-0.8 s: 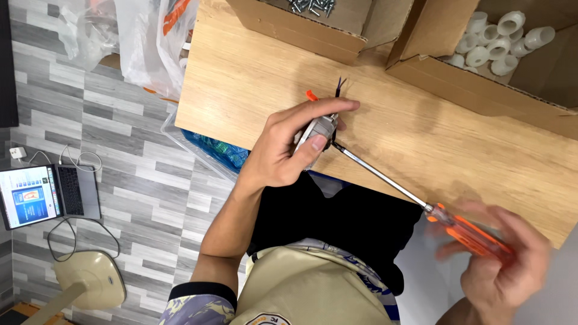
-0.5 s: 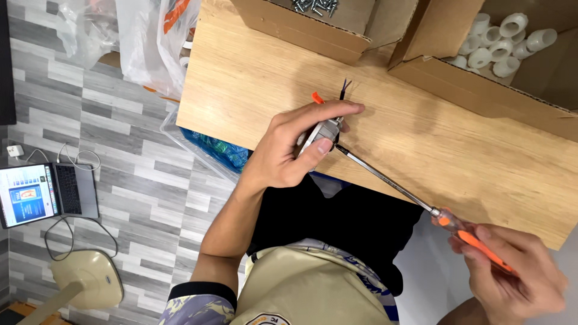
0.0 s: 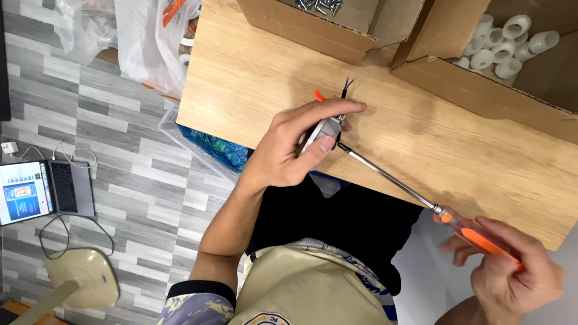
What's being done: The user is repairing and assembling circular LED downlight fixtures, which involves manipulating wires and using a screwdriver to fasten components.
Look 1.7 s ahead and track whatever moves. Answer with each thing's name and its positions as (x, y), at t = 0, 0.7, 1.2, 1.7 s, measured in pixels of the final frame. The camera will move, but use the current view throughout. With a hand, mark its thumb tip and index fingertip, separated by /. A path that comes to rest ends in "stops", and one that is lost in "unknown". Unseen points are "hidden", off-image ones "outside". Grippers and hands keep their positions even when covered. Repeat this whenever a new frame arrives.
right hand: (496, 246)/(492, 221) (473, 244)/(489, 232) (496, 260)/(524, 246) (487, 254)/(526, 251)

